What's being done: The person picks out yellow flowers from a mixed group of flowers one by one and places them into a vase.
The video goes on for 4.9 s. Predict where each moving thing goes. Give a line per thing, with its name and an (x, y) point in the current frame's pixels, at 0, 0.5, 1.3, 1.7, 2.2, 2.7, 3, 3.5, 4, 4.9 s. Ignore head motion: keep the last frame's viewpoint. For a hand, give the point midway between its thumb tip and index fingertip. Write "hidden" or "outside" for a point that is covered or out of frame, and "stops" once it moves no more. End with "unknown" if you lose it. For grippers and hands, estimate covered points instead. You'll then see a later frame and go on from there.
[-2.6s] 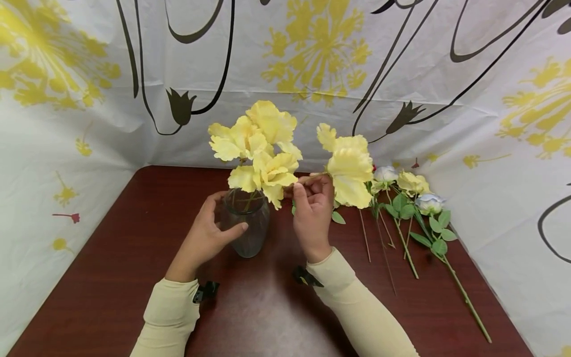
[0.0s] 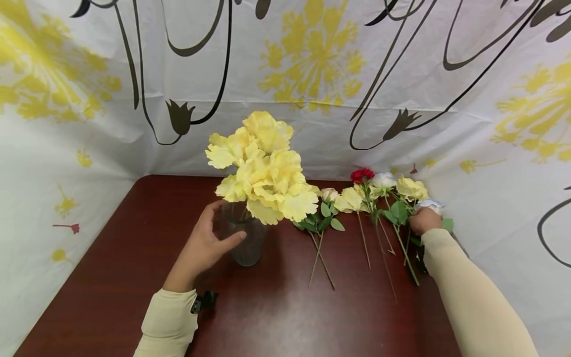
yellow artificial flower: (412, 190) (413, 189) (428, 165) (433, 153) (441, 145) (455, 155) (470, 161) (474, 173) (482, 177) (400, 177)
right hand: (422, 222) (422, 222) (429, 200) (428, 186) (428, 178) (428, 182) (427, 184) (417, 184) (411, 182) (344, 183)

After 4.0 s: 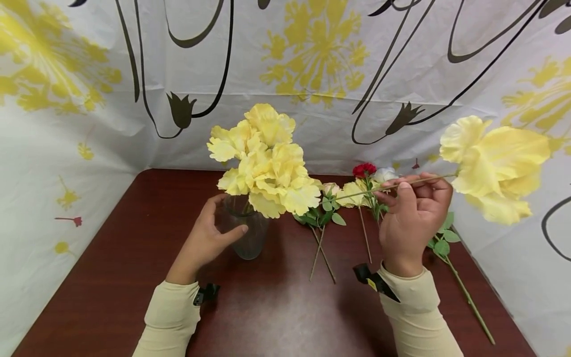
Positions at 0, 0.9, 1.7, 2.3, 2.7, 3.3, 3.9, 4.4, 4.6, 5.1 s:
yellow artificial flower: (489, 171) (404, 171) (349, 168) (319, 166) (301, 167) stops
right hand: (415, 177) (347, 178) (310, 197) (285, 190) (275, 187) (279, 198) (362, 201) (369, 212) (369, 215) (368, 210)

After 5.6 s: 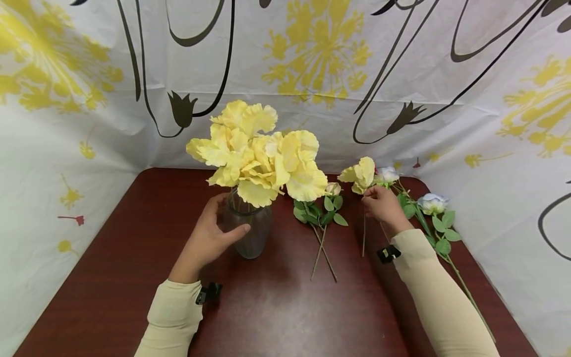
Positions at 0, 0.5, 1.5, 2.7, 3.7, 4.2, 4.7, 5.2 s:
yellow artificial flower: (360, 177) (362, 163) (404, 154) (456, 188) (386, 180) (357, 177) (323, 177) (293, 171)
right hand: (369, 197) (367, 187) (376, 174) (410, 181) (351, 179) (324, 195) (292, 200) (273, 189)

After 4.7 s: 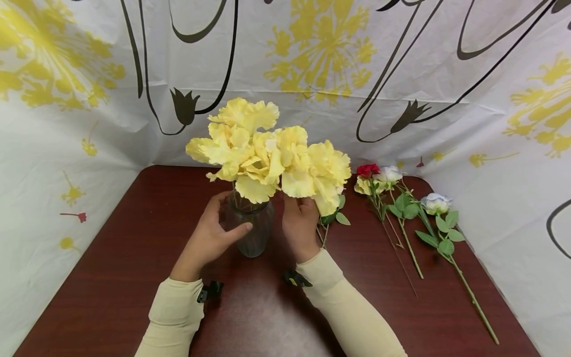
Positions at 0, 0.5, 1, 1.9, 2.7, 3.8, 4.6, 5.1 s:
yellow artificial flower: (326, 176) (296, 169) stops
yellow artificial flower: (369, 185) (369, 185) (369, 185) (371, 188) (374, 179) (393, 144) (428, 134) (490, 158)
right hand: (294, 199) (275, 187) (322, 198) (392, 204) (392, 200) (403, 169) (409, 160) (438, 169)

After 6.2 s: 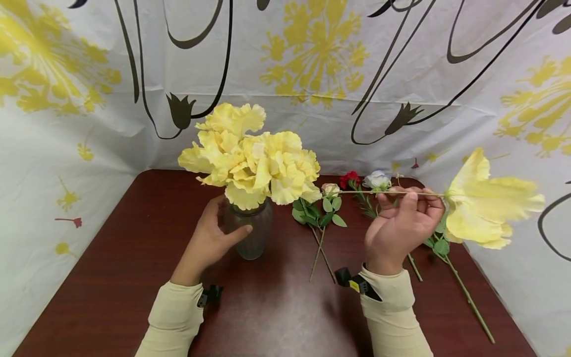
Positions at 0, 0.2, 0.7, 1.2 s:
yellow artificial flower: (482, 202) (464, 199) (412, 179) hidden
right hand: (422, 189) (405, 188) (359, 178) unknown

